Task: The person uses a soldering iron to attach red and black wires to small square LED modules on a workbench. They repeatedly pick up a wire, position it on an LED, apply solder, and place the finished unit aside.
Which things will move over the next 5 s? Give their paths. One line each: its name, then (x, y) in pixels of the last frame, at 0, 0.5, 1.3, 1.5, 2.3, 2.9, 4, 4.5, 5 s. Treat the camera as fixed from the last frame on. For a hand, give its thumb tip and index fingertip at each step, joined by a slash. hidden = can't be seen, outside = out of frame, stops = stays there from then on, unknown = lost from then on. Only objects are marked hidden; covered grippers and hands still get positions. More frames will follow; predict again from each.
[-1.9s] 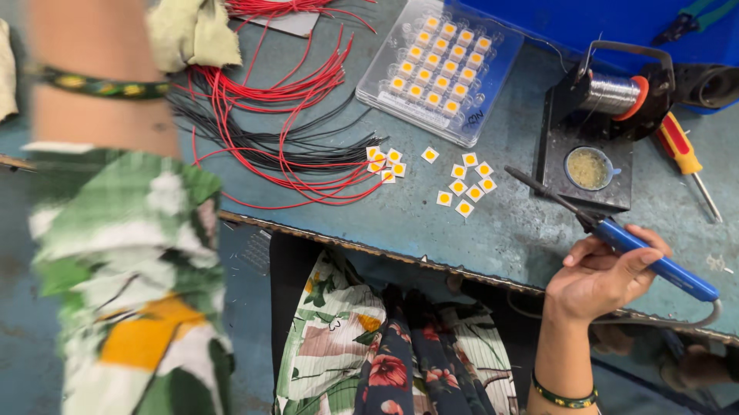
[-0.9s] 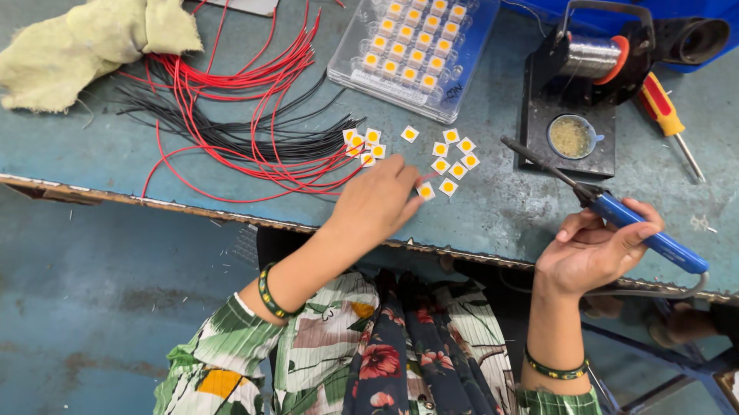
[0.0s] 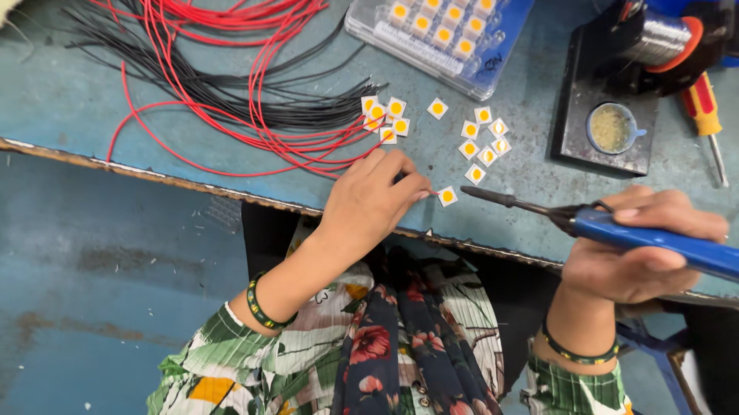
blue soldering iron: (600, 226) (562, 227) (557, 224) (557, 222) (558, 226) (558, 224) (662, 206) (646, 208) (626, 202)
square white and yellow LED module: (447, 196) (447, 196) (447, 196) (447, 196) (447, 196) (447, 196) (447, 196) (439, 177) (395, 106)
thin red wire: (323, 173) (330, 178) (336, 175) (336, 176) (336, 174) (337, 170) (339, 167) (312, 163) (274, 143)
left hand: (424, 197)/(422, 187) (422, 197)/(424, 189) (420, 193)/(426, 186) (421, 192)/(427, 185) (422, 194)/(427, 187) (425, 189)/(428, 184) (429, 188)/(430, 185) (409, 181)/(413, 174) (377, 126)/(369, 120)
right hand: (676, 258)/(654, 222) (594, 259)/(609, 218) (584, 252)/(597, 207) (587, 252)/(605, 213) (579, 250)/(584, 209) (574, 248)/(583, 209) (694, 248)/(697, 209) (687, 246)/(668, 217) (664, 238)/(645, 214)

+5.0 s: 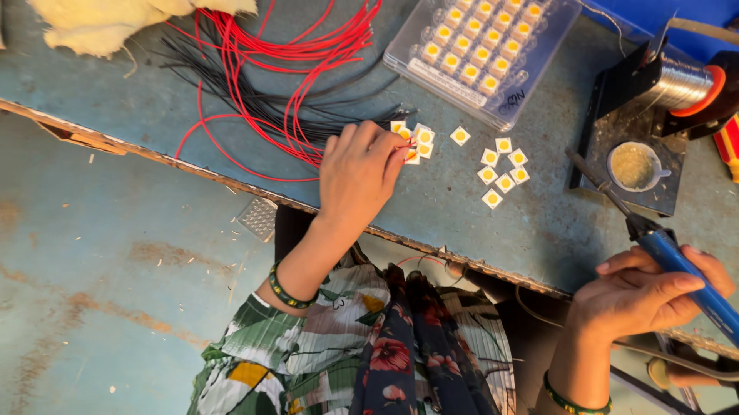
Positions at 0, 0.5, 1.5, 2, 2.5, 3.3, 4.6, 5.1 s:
blue soldering iron: (658, 244) (652, 239) (652, 241) (647, 239) (647, 237) (648, 239) (647, 236) (650, 228)
thin red wire: (312, 161) (337, 172) hidden hidden hidden hidden hidden hidden
thin red wire: hidden hidden hidden hidden hidden hidden (318, 25) (307, 99)
left hand: (406, 151)/(399, 145) (371, 52)/(362, 38) unknown
right hand: (699, 284)/(681, 259) (691, 278)/(672, 249) (689, 275)/(668, 247) (685, 273)/(663, 246) (685, 274)/(665, 245) (694, 273)/(671, 249) (689, 275)/(668, 245) (693, 261)/(663, 236)

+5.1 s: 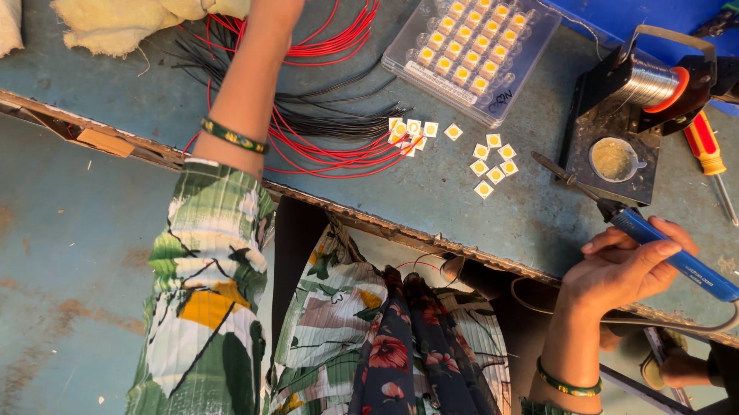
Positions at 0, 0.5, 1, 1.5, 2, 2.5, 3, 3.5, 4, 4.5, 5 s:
blue soldering iron: (633, 225) (631, 229) (628, 232) (634, 236) (629, 241) (621, 240) (620, 243) (630, 242) (640, 236) (659, 218) (641, 182)
thin red wire: (307, 105) (297, 161) (289, 208) (313, 209) (344, 211) (387, 214) (437, 195) (441, 182) hidden hidden hidden
left hand: outside (402, 72)/(411, 39) (362, 228)/(370, 221) (366, 178)/(366, 162) (428, 312)/(436, 310) (468, 211)/(465, 190) (465, 217)/(456, 195) (437, 189)/(447, 183) (408, 286)/(418, 296) (353, 194)/(353, 188) (371, 184)/(373, 180)
right hand: (673, 254)/(645, 232) (675, 257)/(646, 234) (674, 258)/(644, 236) (674, 266)/(650, 241) (674, 270)/(647, 244) (668, 272)/(638, 244) (671, 276)/(640, 248) (675, 277)/(651, 246) (689, 270)/(657, 241) (700, 246)/(670, 225) unknown

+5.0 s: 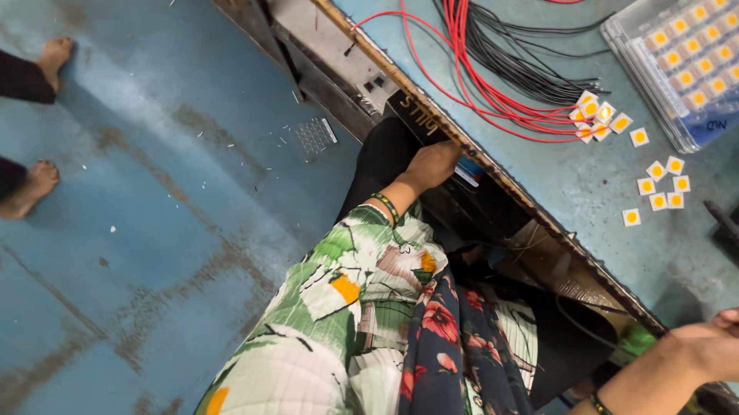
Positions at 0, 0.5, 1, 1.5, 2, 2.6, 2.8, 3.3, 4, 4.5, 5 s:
blue soldering iron: outside outside outside outside (733, 333) outside (730, 323) (721, 330) (722, 327) (718, 319) (716, 315)
thin red wire: hidden hidden hidden (587, 20) (478, 111) (473, 119) (471, 127) stops
left hand: (465, 151)/(468, 148) (460, 149)/(467, 144) (459, 197)/(461, 194) (499, 95)/(529, 62) (569, 211)/(578, 200) (570, 220)/(580, 213) (569, 224)/(581, 217) (572, 224)/(583, 218) stops

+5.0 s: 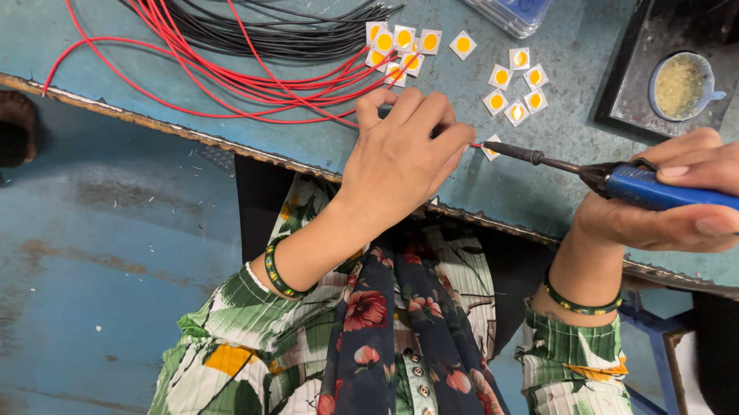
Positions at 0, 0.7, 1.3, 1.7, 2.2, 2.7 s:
blue soldering iron: (632, 184) (656, 182) (645, 178) (639, 180) (623, 189) (703, 193)
left hand: (459, 147)/(460, 142) (469, 141)/(470, 136) stops
right hand: (713, 210)/(676, 184) outside/(693, 180) outside/(692, 175) outside/(690, 178) (693, 215)/(689, 182) outside

